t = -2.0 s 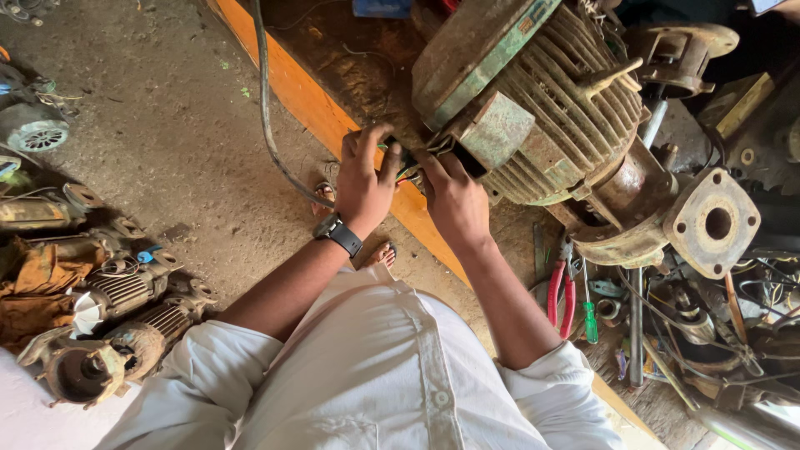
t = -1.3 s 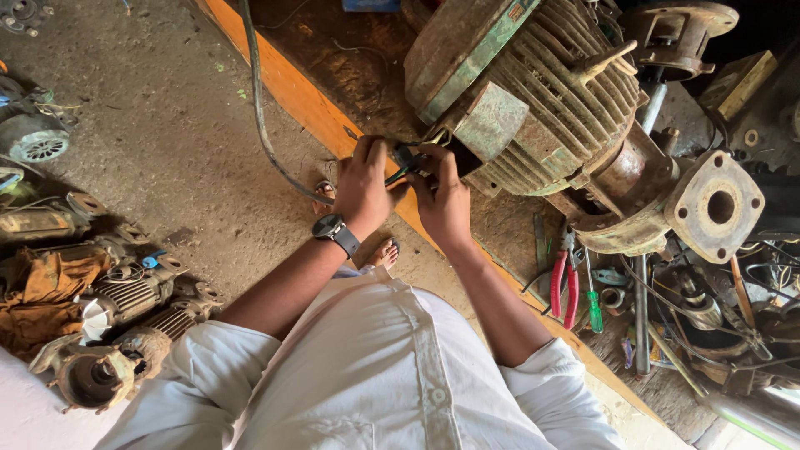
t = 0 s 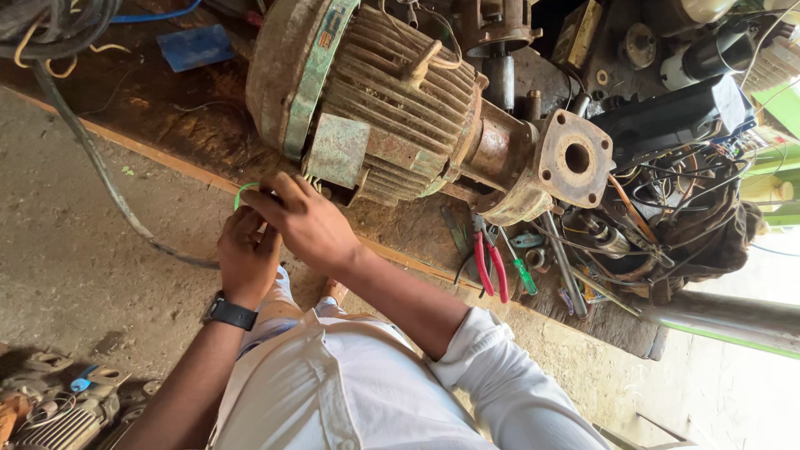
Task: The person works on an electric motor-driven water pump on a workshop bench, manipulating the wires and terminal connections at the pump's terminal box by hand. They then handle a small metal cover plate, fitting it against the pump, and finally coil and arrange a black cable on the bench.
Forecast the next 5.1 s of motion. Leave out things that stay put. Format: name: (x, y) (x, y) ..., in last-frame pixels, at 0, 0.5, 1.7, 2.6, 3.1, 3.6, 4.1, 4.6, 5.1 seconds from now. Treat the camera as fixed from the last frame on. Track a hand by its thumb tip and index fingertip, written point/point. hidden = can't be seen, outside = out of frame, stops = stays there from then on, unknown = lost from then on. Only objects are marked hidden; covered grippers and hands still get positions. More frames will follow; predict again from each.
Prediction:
black electrical tape roll: (293, 198) (275, 191) (275, 185) (289, 191) (315, 195) (300, 187) (297, 189) (287, 188) (292, 174)
thin green wire: (241, 191) (244, 182) (244, 192) (265, 184) (238, 193) (280, 195) (245, 188) (205, 180) (206, 166)
left hand: (278, 220)/(272, 212) (273, 196)/(267, 195) (294, 215)/(284, 210) (285, 217)/(276, 197) (299, 211)/(289, 197) (305, 218)/(302, 203) (314, 214)/(306, 199) (303, 211)/(271, 162) (299, 182)/(284, 164)
right hand: (277, 218)/(243, 193) (299, 216)/(301, 195) (280, 192)/(281, 175) (303, 206)/(297, 207) (336, 204)/(319, 196) (310, 208)/(285, 178) (310, 200)/(305, 177) (309, 204)/(292, 184) (313, 202)/(310, 184)

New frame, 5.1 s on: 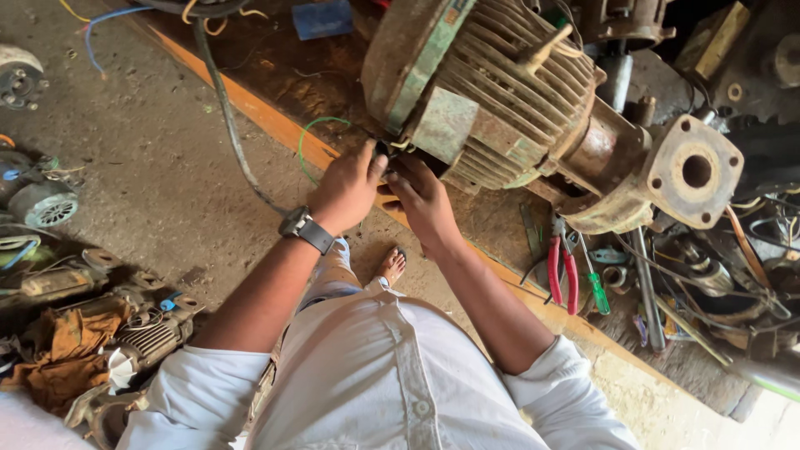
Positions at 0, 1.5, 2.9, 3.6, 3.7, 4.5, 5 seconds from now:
black electrical tape roll: (380, 149) hidden (386, 170) (380, 157) (377, 152) (373, 150) (379, 159)
thin green wire: (308, 129) (333, 139) (354, 127) (347, 147) (342, 146) (340, 142) (374, 152)
left hand: (386, 157)/(375, 139) (374, 184)/(355, 133) (362, 161)/(368, 148) (372, 185)/(372, 179) (373, 190)/(370, 182) (384, 176)/(374, 156) (383, 169)/(376, 164)
right hand: (395, 178)/(394, 161) (381, 179)/(361, 149) (394, 172)/(387, 175) (390, 191)/(369, 146) (384, 189)/(365, 146) (398, 186)/(397, 164) (386, 182)/(385, 163)

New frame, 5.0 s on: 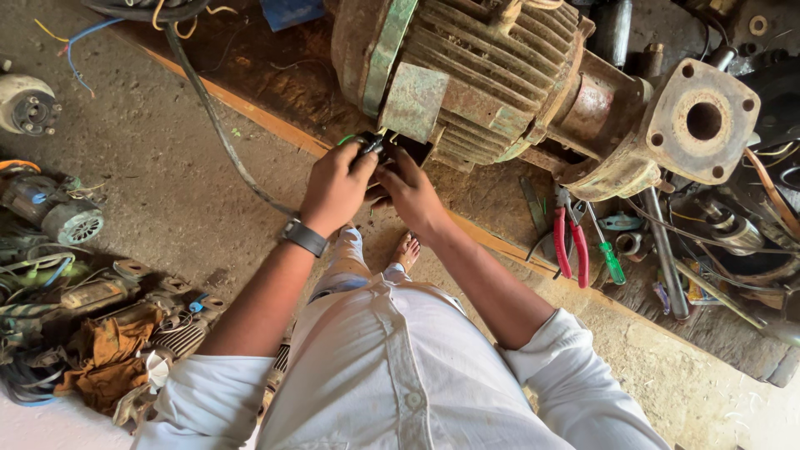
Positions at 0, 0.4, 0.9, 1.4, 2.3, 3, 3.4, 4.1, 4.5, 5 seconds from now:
black electrical tape roll: (368, 145) (366, 148) (373, 153) (370, 149) hidden (504, 190) stops
black power cable: (248, 179) (244, 178) (240, 180) (244, 184) (238, 175) (233, 174) (234, 154) (245, 151) stops
thin green wire: (346, 139) (336, 138) (324, 137) (322, 139) (320, 144) (290, 135) (290, 135) (290, 135) (326, 154) (362, 172)
left hand: (374, 154)/(368, 150) (366, 153)/(349, 144) (364, 145)/(356, 154) (375, 136)/(367, 145) (312, 149)/(307, 150) (374, 153)/(372, 146) (379, 198)/(379, 191) (405, 161)/(405, 166) (380, 174)/(374, 164) (409, 166)/(405, 159)
right hand: (380, 168)/(378, 148) (377, 162)/(368, 151) (384, 159)/(384, 163) (382, 155)/(384, 156) (493, 194)/(497, 175) (383, 187)/(396, 175) (399, 189)/(406, 176) (424, 164)/(432, 166) (424, 173)/(434, 170) (425, 176)/(433, 175)

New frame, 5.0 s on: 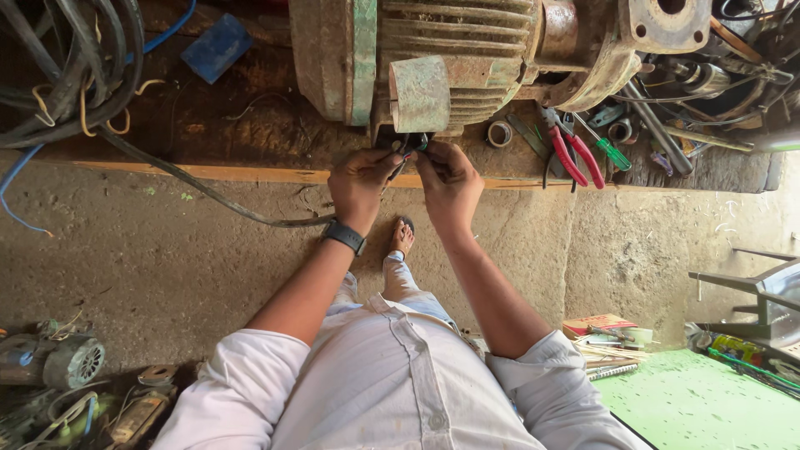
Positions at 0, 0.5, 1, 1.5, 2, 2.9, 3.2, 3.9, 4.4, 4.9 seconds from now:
thin green wire: (379, 180) (404, 180) (403, 176) (403, 171) (403, 168) (403, 168) (403, 165) stops
left hand: (400, 152)/(392, 147) (402, 145)/(391, 141) (400, 141)/(402, 143) (403, 155)/(383, 153) (404, 151)/(389, 155) (412, 152)/(388, 160) (402, 185)/(383, 168) (401, 159)/(391, 150) (402, 150)/(383, 149) (398, 193)/(377, 190)
right hand: (419, 154)/(425, 150) (415, 152)/(427, 151) (407, 149)/(419, 151) (406, 145)/(419, 148) (406, 143)/(456, 127) (400, 141)/(461, 105) (392, 133)/(460, 103) (402, 139)/(452, 103) (400, 187)/(401, 181) (465, 184)/(463, 163)

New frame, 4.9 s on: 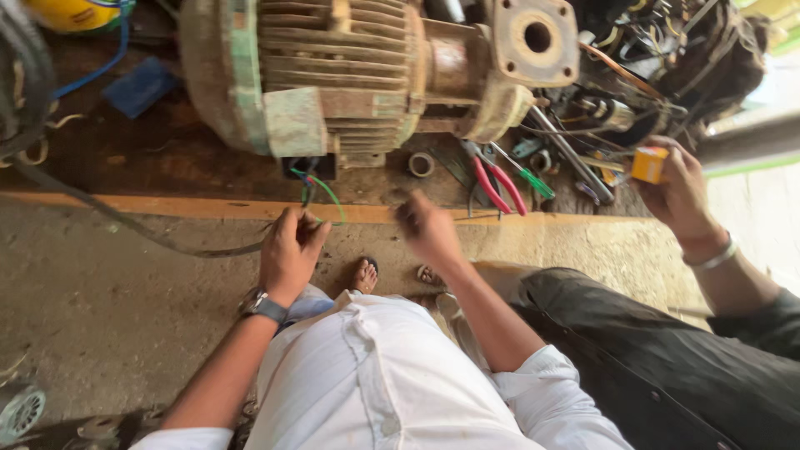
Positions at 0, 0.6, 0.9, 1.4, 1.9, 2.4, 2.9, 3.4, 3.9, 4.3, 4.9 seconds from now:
thin green wire: (330, 193) (332, 198) (335, 196) (345, 192) (354, 192) (358, 189) (360, 189) (363, 192) (338, 193) stops
dark metal pliers: (479, 194) (479, 194) (489, 192) (498, 203) (370, 258) (366, 253) (366, 252) (370, 250) (371, 251) (365, 252) (365, 239)
red-handled cutting pliers: (492, 179) (492, 179) (494, 166) (484, 165) stops
left hand: (330, 223)/(309, 221) (342, 240)/(331, 237) (330, 246)/(324, 239) (341, 243)/(337, 233) (351, 238)/(350, 229) (354, 237)/(348, 225) (357, 236)/(349, 226) (347, 242)/(353, 227) (348, 237)/(353, 226) (359, 234)/(346, 216) (352, 225)/(352, 215)
right hand: (400, 215)/(398, 194) (472, 201)/(497, 204) (473, 199)/(486, 188) (526, 239)/(512, 238) (372, 272)/(392, 279) (370, 264)/(389, 264) (368, 263)/(388, 262) (373, 258)/(387, 256) (374, 262)/(375, 255) (367, 262)/(373, 246) (376, 252)/(379, 231)

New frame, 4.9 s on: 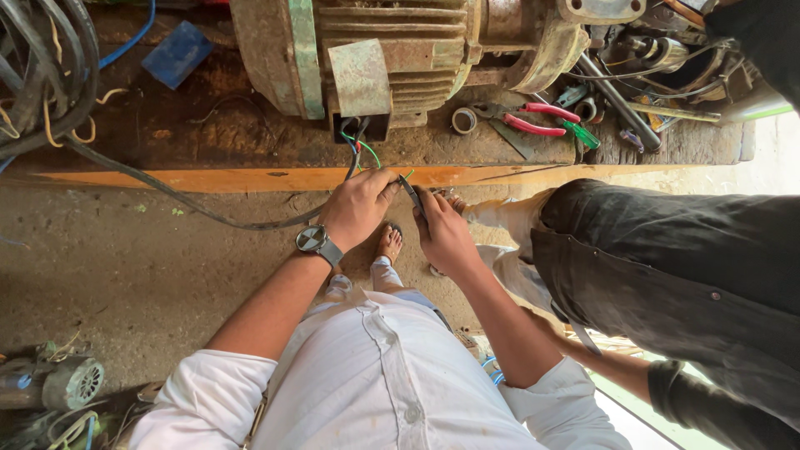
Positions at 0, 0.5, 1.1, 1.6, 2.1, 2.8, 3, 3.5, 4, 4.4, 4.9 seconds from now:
thin green wire: (374, 155) (368, 149) (381, 147) (364, 148) (418, 167) (416, 155) (416, 156) (414, 155) (412, 155) (379, 152) (379, 152)
dark metal pliers: (414, 200) (407, 194) (409, 178) (426, 209) (426, 207) (424, 179) (424, 176) (417, 178) (434, 160) (498, 141) (495, 125)
left hand: (395, 188)/(393, 178) (416, 200)/(386, 179) (415, 172)/(378, 174) (375, 184)/(382, 171) (402, 173)/(397, 165) (408, 161)/(408, 152) (408, 162)/(408, 154) (432, 179)/(397, 164) (433, 174)/(407, 153) (344, 170)/(334, 171) (331, 170)/(323, 174)
right hand: (419, 214)/(420, 192) (402, 215)/(398, 196) (392, 202)/(397, 178) (421, 216)/(414, 202) (421, 218)/(416, 208) (418, 190)/(420, 179) (420, 189)/(425, 176) (411, 203)/(409, 184) (428, 187)/(426, 153) (500, 158)/(505, 120) (498, 136)/(505, 114)

